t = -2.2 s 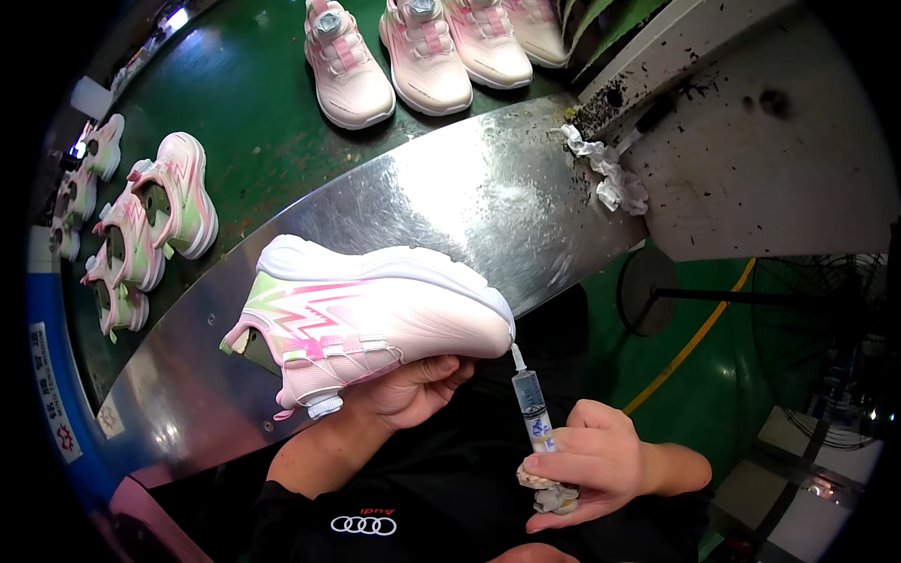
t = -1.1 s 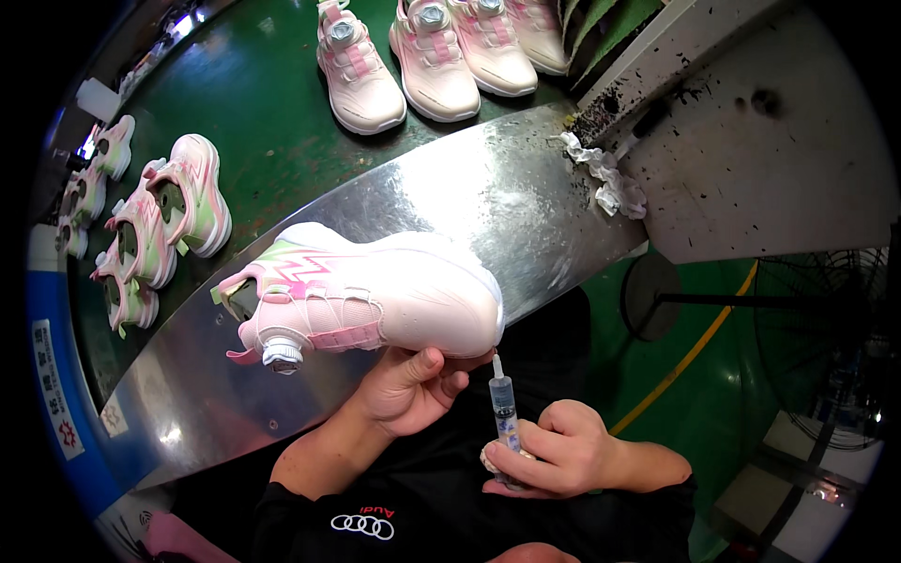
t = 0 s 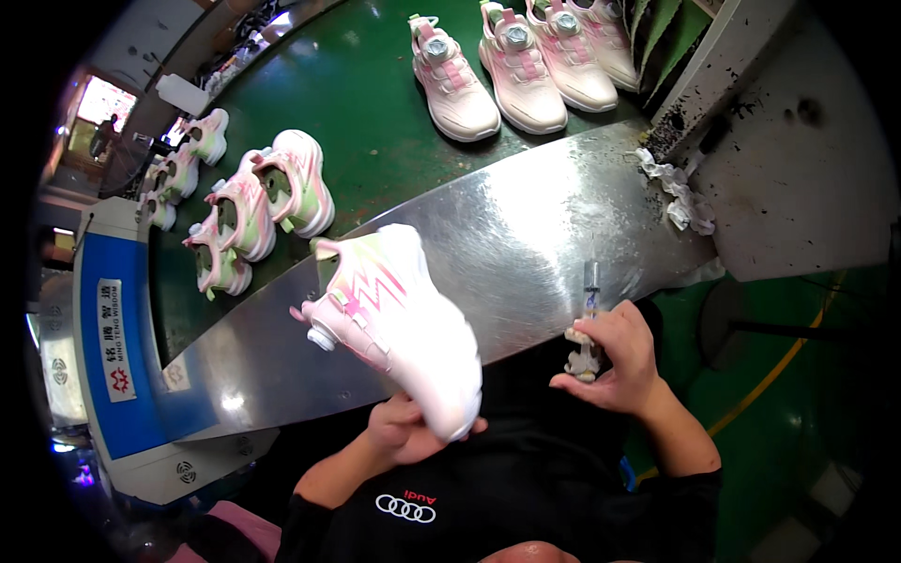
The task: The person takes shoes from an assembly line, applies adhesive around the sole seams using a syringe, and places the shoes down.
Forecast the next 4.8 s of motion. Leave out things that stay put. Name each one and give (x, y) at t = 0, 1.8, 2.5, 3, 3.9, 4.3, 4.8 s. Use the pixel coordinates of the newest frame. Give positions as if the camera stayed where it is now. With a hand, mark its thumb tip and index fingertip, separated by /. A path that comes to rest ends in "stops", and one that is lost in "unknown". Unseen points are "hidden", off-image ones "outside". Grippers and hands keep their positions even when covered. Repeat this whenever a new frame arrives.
clear adhesive syringe: (590, 307) (580, 252) (588, 284) (466, 332) (403, 342) (437, 328) (466, 317)
pink and white sneaker: (398, 327) (432, 115) stops
pink and white sneaker: (294, 183) (366, 281) (374, 283) (316, 331) (273, 348) (289, 333) (336, 305)
left hand: (409, 403)/(460, 379) (374, 373)/(324, 313) (319, 241)/(333, 202) (358, 331)/(344, 255) (380, 353)/(347, 276) (355, 337)/(337, 255) (315, 292)/(342, 238)
right hand: (554, 378)/(579, 327) (552, 318)/(572, 262) (588, 375)/(589, 295) (649, 461)/(487, 361) (547, 504)/(418, 375) (570, 468)/(454, 360) (574, 412)/(485, 333)

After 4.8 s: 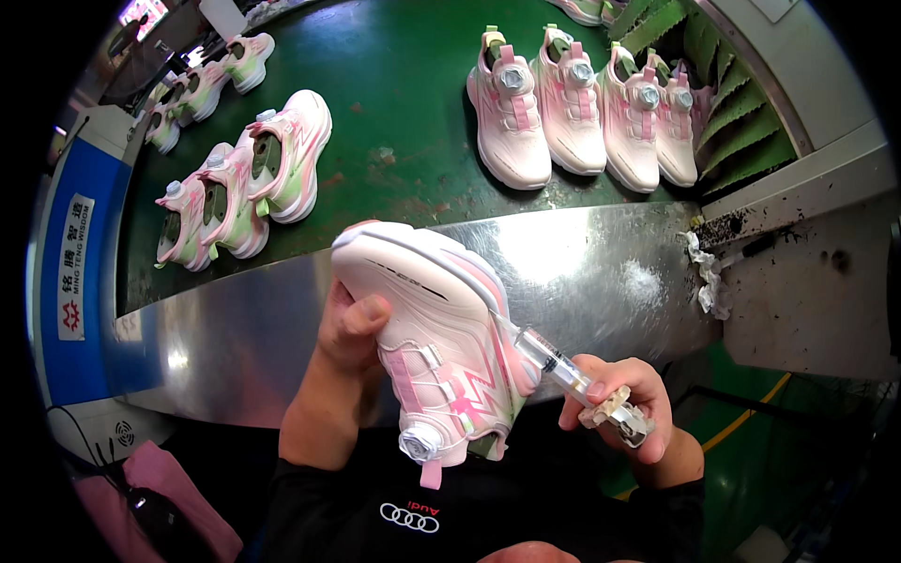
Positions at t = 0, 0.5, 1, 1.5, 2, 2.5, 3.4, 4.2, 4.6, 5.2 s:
clear adhesive syringe: (566, 373) (556, 399) (560, 426) (557, 426) (548, 419) (522, 402) (515, 423) (587, 503) (622, 497) (611, 484)
pink and white sneaker: (434, 338) (427, 326) (426, 324) (422, 326) (392, 334) (370, 346) (398, 379) (448, 379) (484, 380) (498, 372)
left hand: (382, 305)/(411, 239) (347, 267)/(390, 228) (341, 242)/(396, 221) (343, 230)/(390, 211) (307, 251)/(354, 242) (280, 349)/(301, 324) (372, 473)/(375, 413) (477, 477)/(509, 427) (537, 447)/(561, 386) (553, 419)/(565, 359)
right hand: (658, 470)/(585, 394) (628, 479)/(564, 417) (618, 507)/(573, 448) (607, 507)/(570, 449) (586, 496)/(557, 442) (543, 485)/(530, 427) (532, 511)/(521, 453) outside/(590, 537) outside/(621, 532) outside/(600, 521)

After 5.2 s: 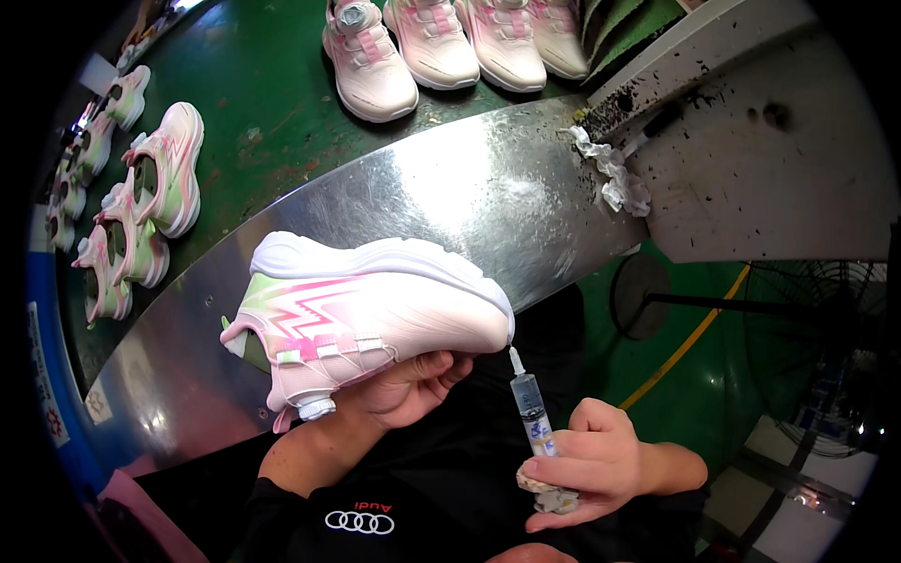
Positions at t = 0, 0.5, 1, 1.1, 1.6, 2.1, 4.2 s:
clear adhesive syringe: (535, 422) (516, 416) (515, 413) (516, 408) (533, 400) (511, 239) (552, 257)
pink and white sneaker: (369, 321) (359, 295) (364, 290) (368, 285) (380, 273) (317, 337) (338, 73)
pink and white sneaker: (167, 170) (167, 170) (167, 170) (167, 170) (167, 170) (167, 170) (275, 273)
left hand: (441, 359)/(445, 290) (425, 350)/(457, 313) (430, 345)/(464, 311) (432, 340)/(468, 308) (452, 328)/(478, 297) (314, 438)/(329, 373) (242, 192)/(242, 203)
right hand: (530, 522)/(529, 469) (496, 483)/(502, 455) (497, 467)/(498, 447) (500, 459)/(499, 441) (510, 460)/(519, 436) (485, 305)/(503, 257) (538, 294)/(548, 246)

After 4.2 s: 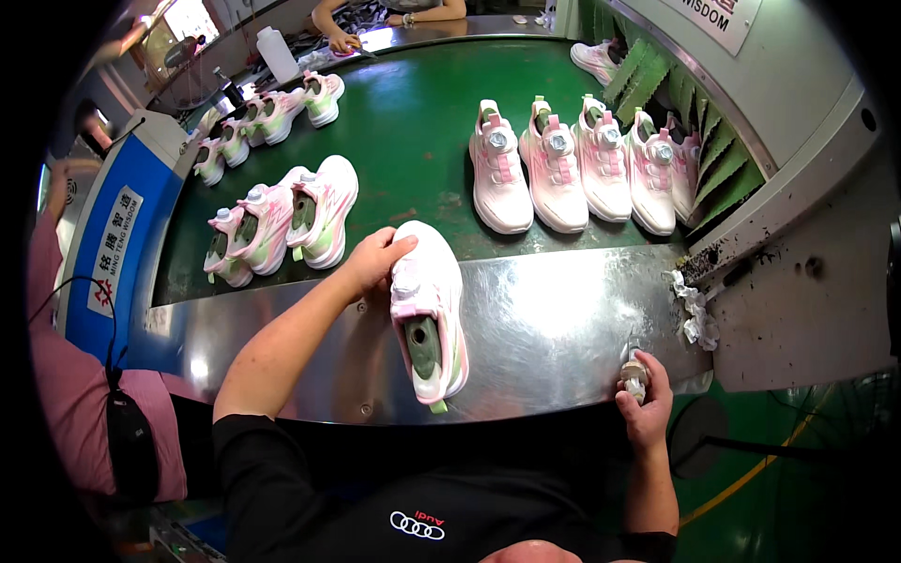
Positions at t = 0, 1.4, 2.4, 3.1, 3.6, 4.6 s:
clear adhesive syringe: (633, 369) (525, 384) (539, 387) (535, 429) (541, 442) (519, 422)
pink and white sneaker: (427, 312) (416, 363) (455, 303) (463, 314) (468, 326) (438, 353)
left hand: (412, 241)/(405, 249) (442, 394)/(446, 312) (390, 309)/(423, 272) (373, 270)/(418, 259) (376, 262)/(418, 256) (326, 322)/(343, 315)
right hand: (616, 393)/(633, 361) (668, 473)/(551, 405) (617, 461)/(554, 402) (582, 507)/(543, 447) (584, 515)/(550, 461) (527, 496)/(523, 443)

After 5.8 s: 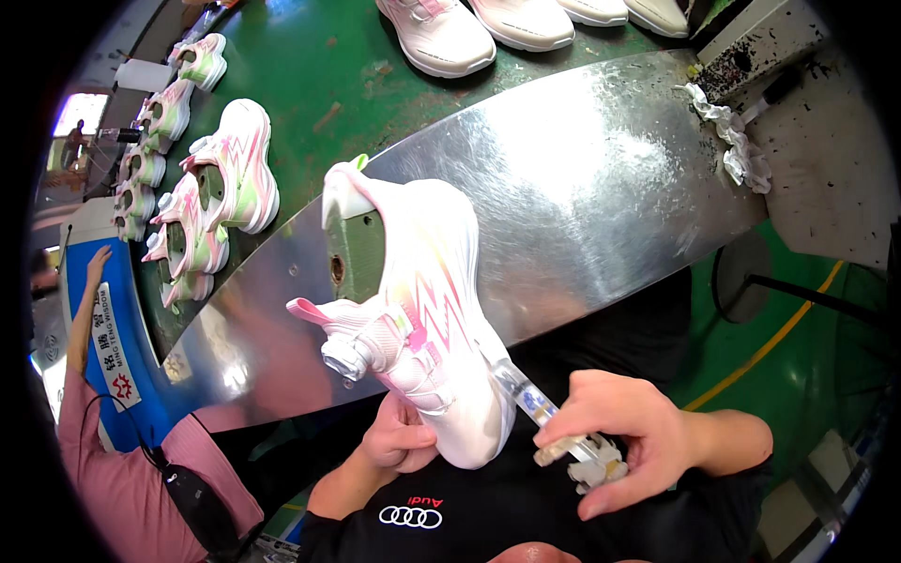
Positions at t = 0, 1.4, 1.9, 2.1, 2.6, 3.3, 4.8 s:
clear adhesive syringe: (542, 411) (630, 426) (615, 419) (613, 420) (602, 428) (633, 192) (632, 227)
pink and white sneaker: (420, 312) (468, 284) (452, 275) (444, 278) (407, 287) (357, 174) (378, 30)
pink and white sneaker: (235, 167) (235, 167) (235, 167) (235, 167) (235, 167) (235, 167) (330, 244)
left hand: (430, 436)/(439, 355) (548, 342)/(568, 279) (541, 336)/(576, 282) (536, 338)/(575, 287) (542, 350)/(583, 307) (350, 225)/(369, 191) (258, 216)/(286, 210)
right hand: (574, 515)/(540, 443) (587, 507)/(605, 474) (579, 472)/(588, 461) (583, 466)/(588, 457) (585, 489)/(599, 484) (592, 264)/(616, 211) (590, 288)/(616, 216)

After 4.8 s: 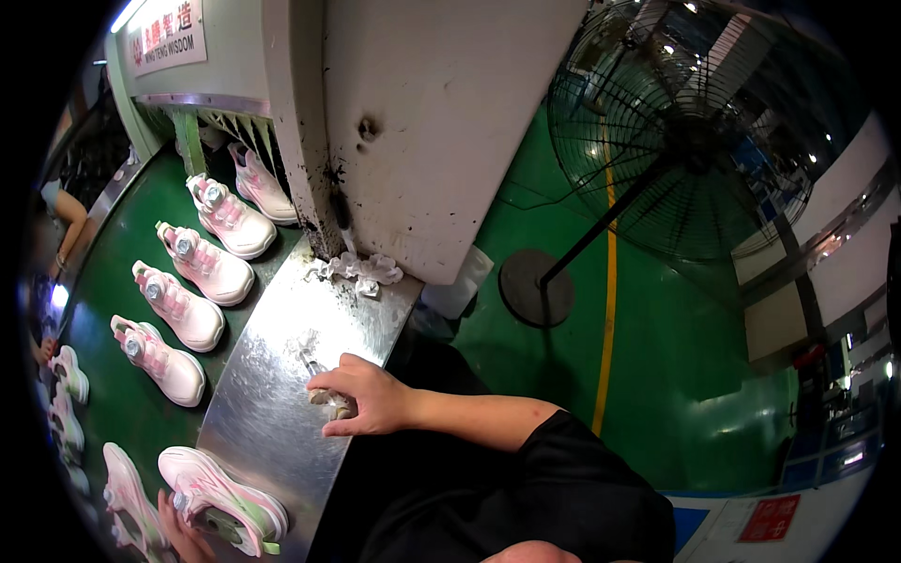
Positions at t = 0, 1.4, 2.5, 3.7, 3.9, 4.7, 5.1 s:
clear adhesive syringe: (324, 386) (242, 462) (260, 442) (336, 469) (338, 469) (312, 468) (314, 477)
pink and white sneaker: (222, 500) (167, 516) (209, 481) (239, 471) (241, 474) (263, 516) (283, 523)
left hand: (168, 496)/(182, 486) (253, 496)/(201, 456) (204, 487)/(184, 438) (173, 465)/(186, 433) (169, 462)/(183, 429) (209, 545)/(214, 531) outside/(270, 559)
right hand: (328, 434)/(311, 387) (311, 466)/(244, 468) (318, 447)/(279, 444) (398, 486)/(352, 476) (401, 488)/(352, 476) (367, 504)/(327, 481) (367, 518)/(325, 490)

